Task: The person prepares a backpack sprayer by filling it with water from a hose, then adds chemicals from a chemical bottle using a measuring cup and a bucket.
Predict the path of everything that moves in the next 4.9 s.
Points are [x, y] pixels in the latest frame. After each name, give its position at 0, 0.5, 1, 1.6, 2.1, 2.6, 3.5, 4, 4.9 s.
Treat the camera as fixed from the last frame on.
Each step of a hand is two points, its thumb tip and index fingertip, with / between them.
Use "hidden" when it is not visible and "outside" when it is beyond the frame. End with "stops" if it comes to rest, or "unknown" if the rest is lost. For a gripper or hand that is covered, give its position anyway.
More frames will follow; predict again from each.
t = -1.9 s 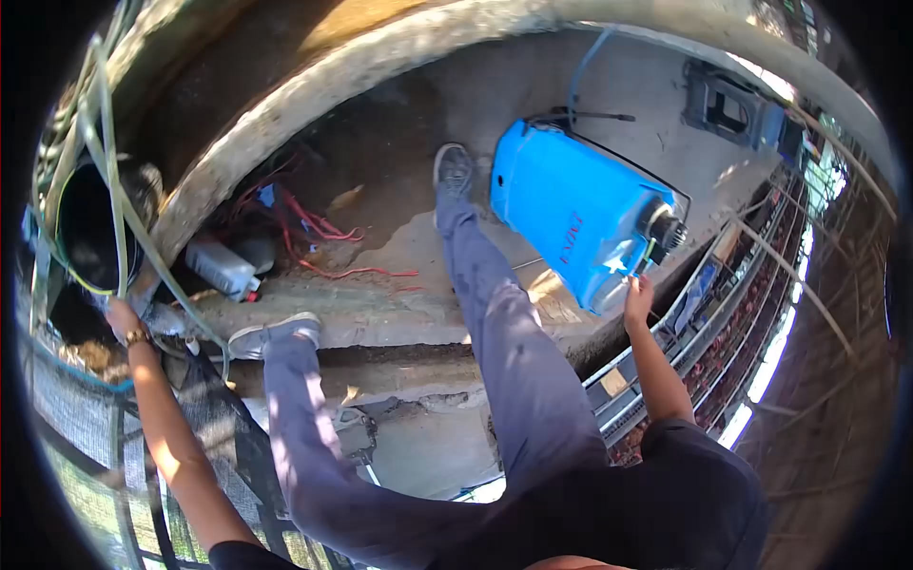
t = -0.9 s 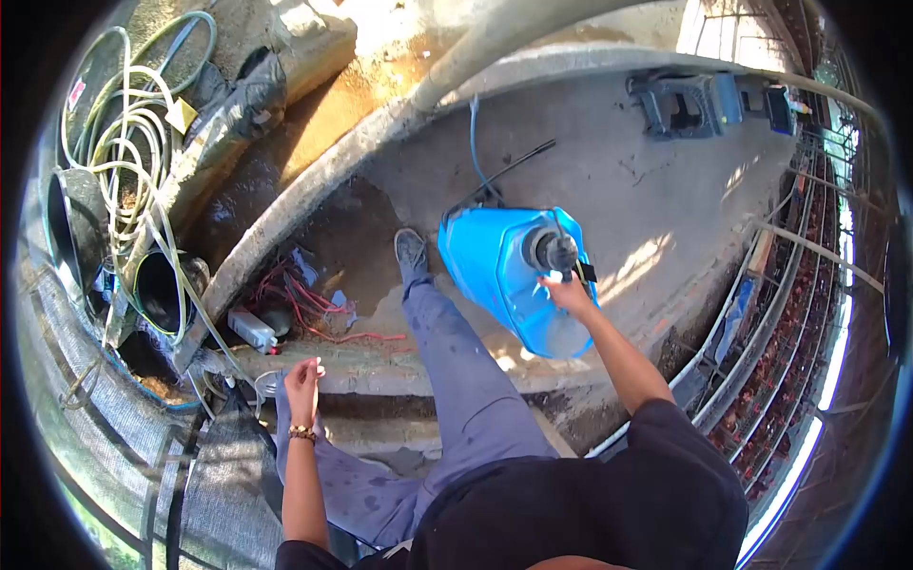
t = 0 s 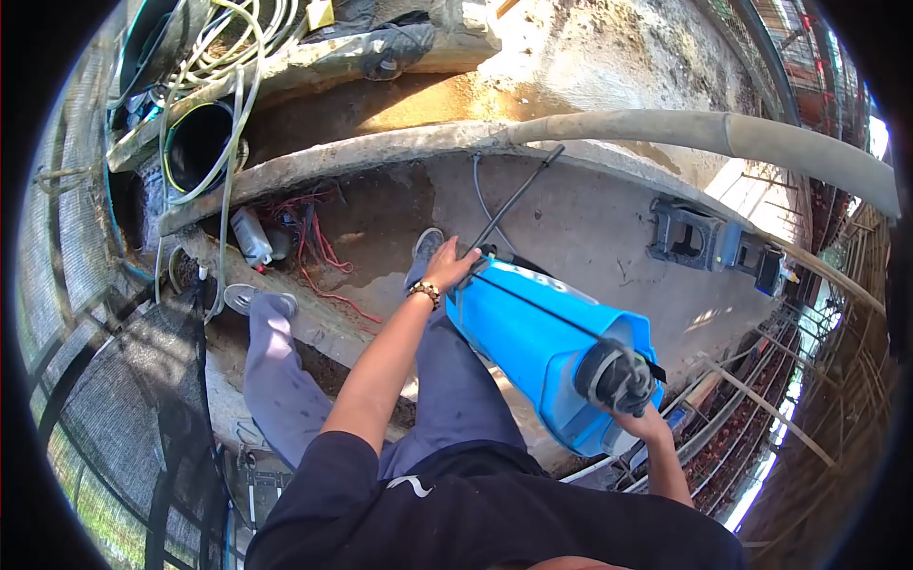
blue backpack sprayer: [553, 349] [573, 355] [470, 307] [129, 332] [84, 360] [111, 386] [107, 349] [109, 338] [107, 337]
round whitish tank cap: [643, 384] [674, 391] [590, 302] [82, 258] [53, 322] [93, 338] [104, 312] [109, 297] [118, 272]
left hand: [479, 253]/[452, 237] [498, 261]/[489, 270] [375, 323]/[378, 324] [176, 415]/[168, 407] [128, 430]/[134, 436] [132, 443]/[138, 450] [118, 406]/[120, 413] [124, 412]/[123, 417] [115, 402]/[118, 411]
right hand: [601, 408]/[605, 396] [621, 428]/[618, 413] [515, 378]/[515, 359] [148, 351]/[147, 330] [98, 391]/[94, 377] [117, 396]/[119, 390] [117, 372]/[120, 361] [121, 362]/[117, 353] [121, 301]/[114, 236]

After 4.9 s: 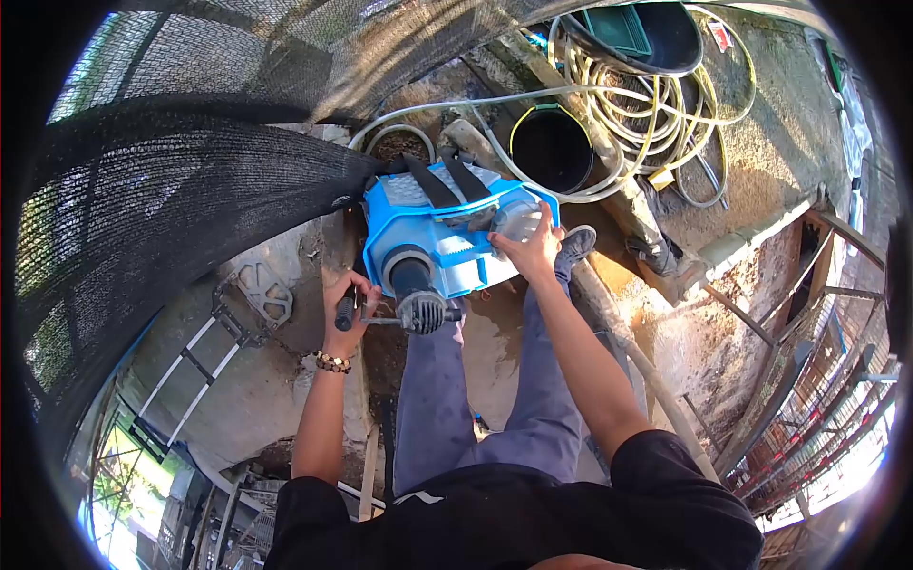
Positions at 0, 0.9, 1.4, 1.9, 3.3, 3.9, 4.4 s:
blue backpack sprayer: [445, 235] [452, 237] [452, 239] [455, 235] [470, 203] [463, 220] [471, 216]
round whitish tank cap: [519, 224] [514, 224] [513, 222] [515, 213] [533, 199] [529, 211] [542, 206]
left hand: [379, 288]/[366, 294] [370, 278]/[358, 285] [375, 281]/[363, 287] [370, 273]/[360, 279] [358, 215]/[356, 231] [355, 249]/[355, 267] [362, 241]/[362, 259]
right hand: [494, 241]/[548, 201] [491, 259]/[542, 196] [492, 257]/[541, 194] [499, 249]/[539, 182] [549, 232]/[519, 179] [530, 226]/[543, 177] [535, 240]/[541, 215]

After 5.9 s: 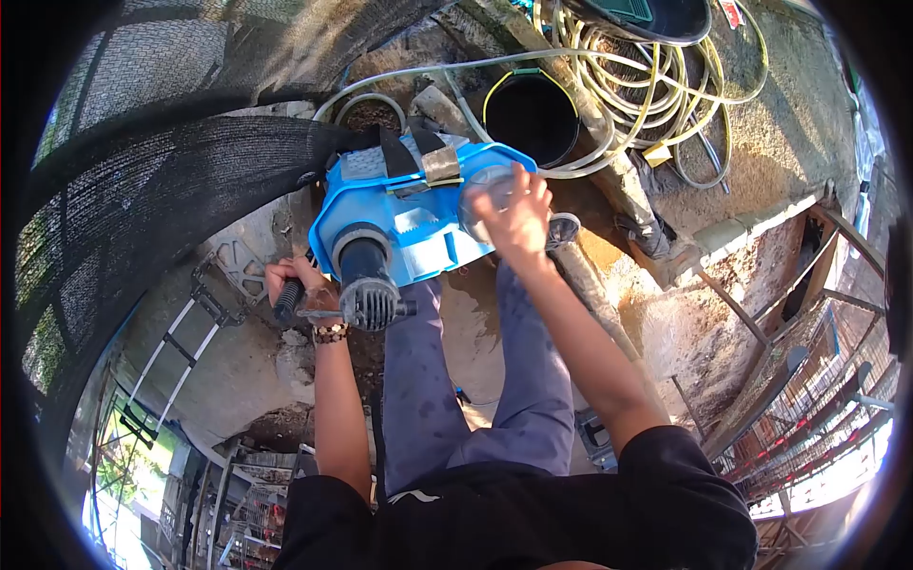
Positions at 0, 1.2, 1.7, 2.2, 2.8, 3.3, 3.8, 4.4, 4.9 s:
blue backpack sprayer: [414, 214] [395, 210] [401, 205] [408, 204] [478, 149] [531, 109] [511, 105] [458, 108] [441, 131]
round whitish tank cap: [492, 201] [548, 151] [524, 114] stops
long translucent water hose: [582, 168] [582, 168] [594, 169] [561, 162] [711, 196] [759, 205] [732, 203] [673, 212] [643, 217]
left hand: [293, 256]/[295, 276] [269, 244]/[261, 256] [259, 242]/[252, 254] [258, 249]/[253, 263] [340, 140]/[328, 169] [516, 7]/[496, 6] [511, 0]/outside [394, 96]/[383, 111] [419, 95]/[414, 111]
right hand: [474, 197]/[517, 168] [558, 145]/[578, 124] [555, 166]/[553, 173] [505, 156]/[511, 150] [682, 199]/[675, 195] [690, 199]/[679, 187] [663, 197]/[653, 189] [615, 208]/[605, 206] [582, 211]/[575, 209]

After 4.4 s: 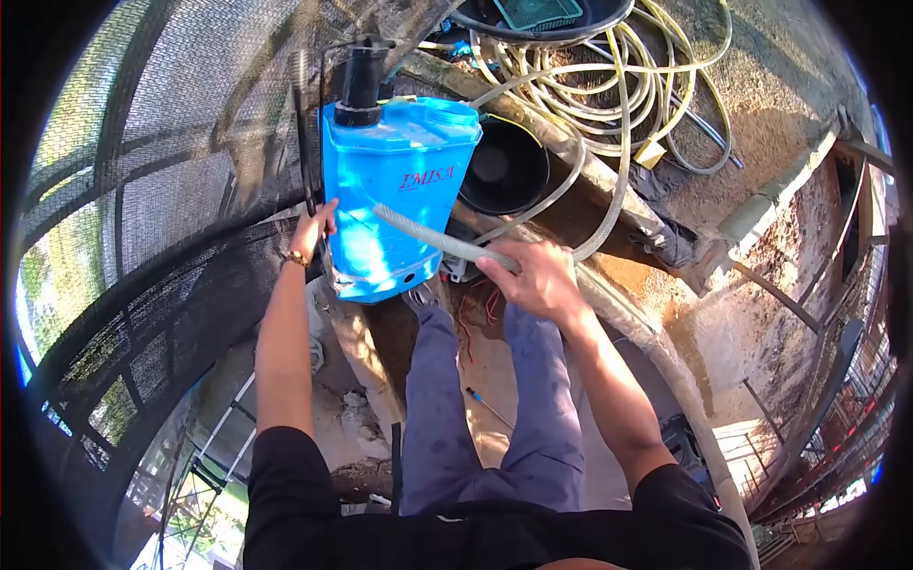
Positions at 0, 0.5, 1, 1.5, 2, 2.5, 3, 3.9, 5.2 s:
blue backpack sprayer: [392, 192] [380, 219] [372, 205] [373, 194] [371, 190] [360, 189] [365, 190] [357, 186] [368, 175]
long translucent water hose: [492, 259] [458, 274] [481, 262] [487, 248] [467, 259] [451, 276] [452, 277] [449, 292] [458, 292]
left hand: [334, 202]/[331, 216] [351, 196]/[351, 210] [351, 157]/[345, 172] [360, 132]/[354, 150] [340, 145]/[340, 182] [331, 181]/[334, 183] [327, 190]/[332, 188] [349, 177]/[349, 181] [358, 159]/[351, 140]
right hand: [484, 262]/[491, 258] [445, 277]/[457, 271] [472, 267]/[481, 263] [472, 250]/[481, 250] [459, 264]/[468, 263] [440, 278]/[456, 276] [439, 278]/[453, 274] [437, 292]/[456, 288] [451, 295]/[471, 293]

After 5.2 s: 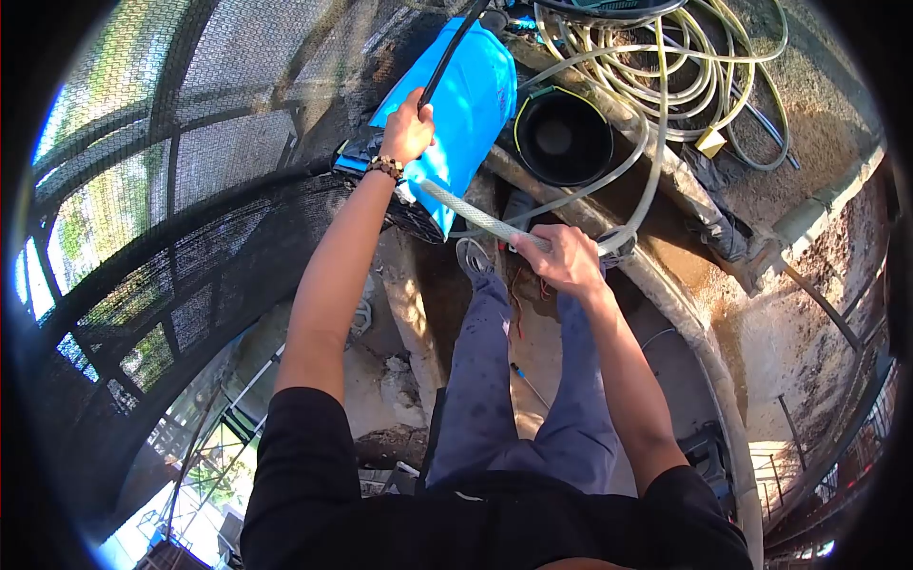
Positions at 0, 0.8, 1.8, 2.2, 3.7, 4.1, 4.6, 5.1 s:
blue backpack sprayer: [439, 125] [432, 124] [399, 136] [398, 131] [441, 126] [448, 124] [446, 124] [439, 131]
long translucent water hose: [525, 239] [499, 213] [468, 219] [462, 215] [572, 248] [588, 250] [582, 278] [599, 227]
left hand: [431, 109]/[423, 92] [426, 111]/[440, 142] [453, 141]/[449, 157] [455, 139]/[444, 160] [425, 116]/[435, 106] [421, 120]/[430, 108] [419, 123]/[424, 113] [416, 145]/[405, 126]
right hand: [517, 243]/[535, 246] [489, 212]/[511, 229] [420, 117]/[416, 115] [425, 87]/[426, 94] [472, 170]/[470, 159] [492, 173]/[489, 165] [477, 215]/[471, 204] [501, 136]/[495, 123]

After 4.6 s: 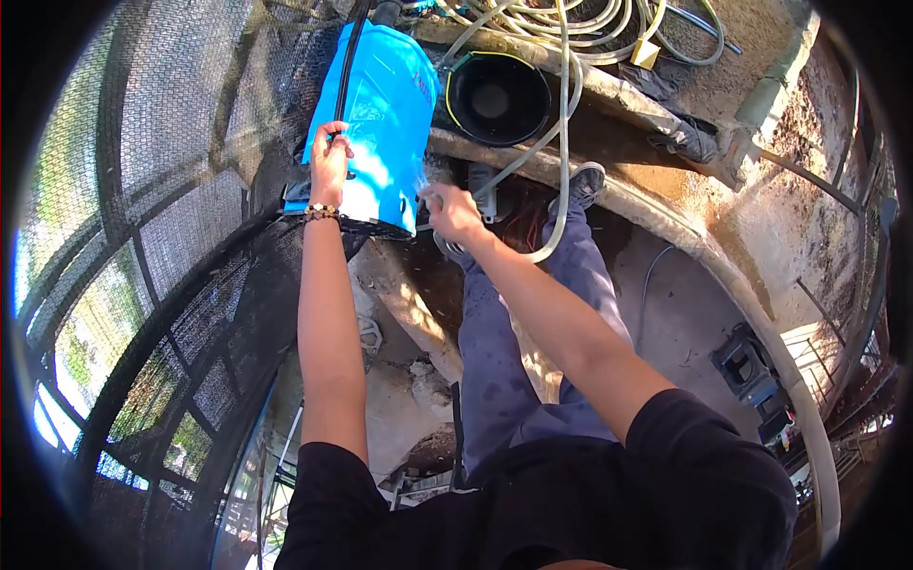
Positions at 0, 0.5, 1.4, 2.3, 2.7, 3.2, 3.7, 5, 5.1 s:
blue backpack sprayer: [371, 128] [365, 137] [368, 141] [381, 156] [373, 206] [328, 239] [317, 245] [330, 221] [331, 220]
long translucent water hose: [556, 228] [551, 172] [552, 154] [562, 161] [570, 149] [544, 179] [529, 182] [537, 88] [528, 72]
left hand: [345, 137]/[346, 126] [348, 159]/[333, 145] [373, 155]/[357, 153] [381, 126]/[377, 141] [337, 197]/[336, 235] [283, 253]/[296, 279] [279, 278]/[293, 302] [316, 281]/[316, 305] [317, 289]/[313, 320]
right hand: [432, 203]/[424, 194] [421, 120]/[411, 110] [403, 134]/[390, 127] [415, 154]/[402, 147] [374, 158]/[360, 158] [365, 195]/[358, 190] [343, 209]/[338, 207] [385, 123]/[384, 122] [368, 112]/[388, 115]

